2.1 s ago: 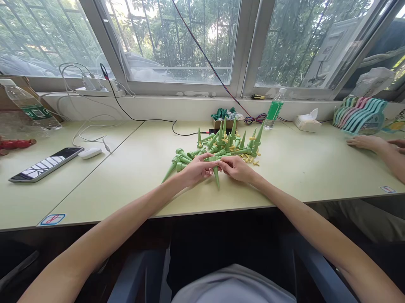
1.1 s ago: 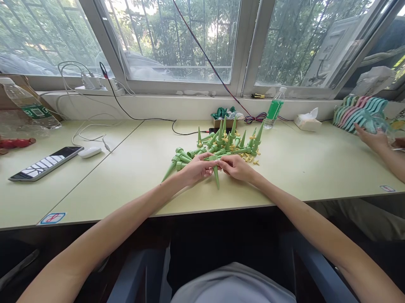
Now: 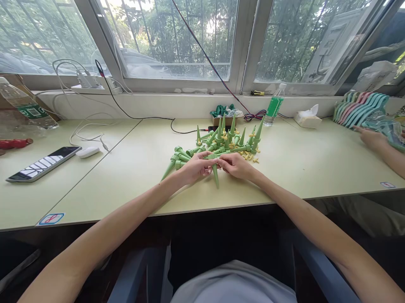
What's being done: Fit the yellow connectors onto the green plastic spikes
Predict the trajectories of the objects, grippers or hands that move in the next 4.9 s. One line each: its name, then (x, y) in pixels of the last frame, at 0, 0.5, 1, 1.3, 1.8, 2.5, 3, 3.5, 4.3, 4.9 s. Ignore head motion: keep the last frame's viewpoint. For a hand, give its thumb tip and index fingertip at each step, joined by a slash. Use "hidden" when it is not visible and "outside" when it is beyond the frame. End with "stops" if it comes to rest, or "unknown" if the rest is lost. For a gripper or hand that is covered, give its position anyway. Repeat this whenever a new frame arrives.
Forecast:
left hand: (220, 160)/(214, 156) (220, 160)/(215, 157) (218, 160)/(215, 156) (218, 160)/(216, 158) (220, 160)/(216, 158) (220, 155)/(216, 160) (221, 156)/(218, 160) (222, 159)/(218, 160) (221, 157)/(218, 161) (223, 158)/(219, 163)

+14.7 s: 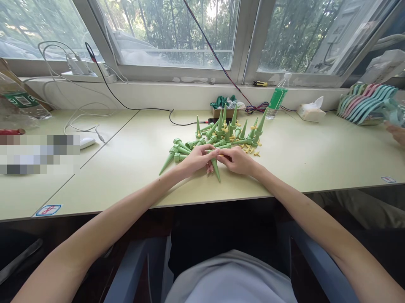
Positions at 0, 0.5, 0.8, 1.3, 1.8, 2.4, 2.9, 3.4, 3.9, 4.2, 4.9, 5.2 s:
green plastic spike: (215, 165) (215, 165) (215, 166) (215, 165) (215, 165) (215, 164) (214, 162) (216, 160) (216, 158) (217, 159) (215, 152) (214, 150)
left hand: (223, 151)/(218, 155) (224, 152)/(218, 155) (224, 151)/(218, 155) (224, 152)/(218, 155) (224, 152)/(218, 155) (223, 150)/(218, 155) (222, 147)/(218, 155) (221, 149)/(220, 149) (221, 150)/(220, 145) (222, 153)/(220, 147) (220, 153)/(222, 143) (219, 153)/(222, 144)
right hand: (217, 157)/(220, 164) (217, 157)/(219, 164) (217, 158)/(218, 163) (217, 158)/(219, 164) (217, 157)/(219, 164) (217, 156)/(222, 163) (217, 156)/(225, 162) (219, 153)/(225, 159) (220, 151)/(225, 157) stops

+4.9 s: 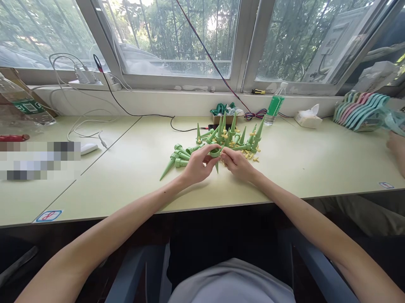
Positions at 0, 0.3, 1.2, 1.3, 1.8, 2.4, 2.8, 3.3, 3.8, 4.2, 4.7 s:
left hand: (220, 158)/(222, 149) (219, 159)/(222, 149) (217, 158)/(223, 151) (218, 158)/(223, 151) (219, 159)/(223, 152) (223, 157)/(220, 154) (223, 157)/(220, 156) (224, 159)/(221, 157) (224, 160)/(221, 159) stops
right hand: (221, 154)/(227, 162) (220, 154)/(224, 161) (221, 152)/(226, 163) (221, 152)/(227, 163) (220, 153)/(228, 163) (218, 155)/(226, 165) (217, 156)/(226, 166) (218, 158)/(225, 166) (219, 159)/(225, 166) stops

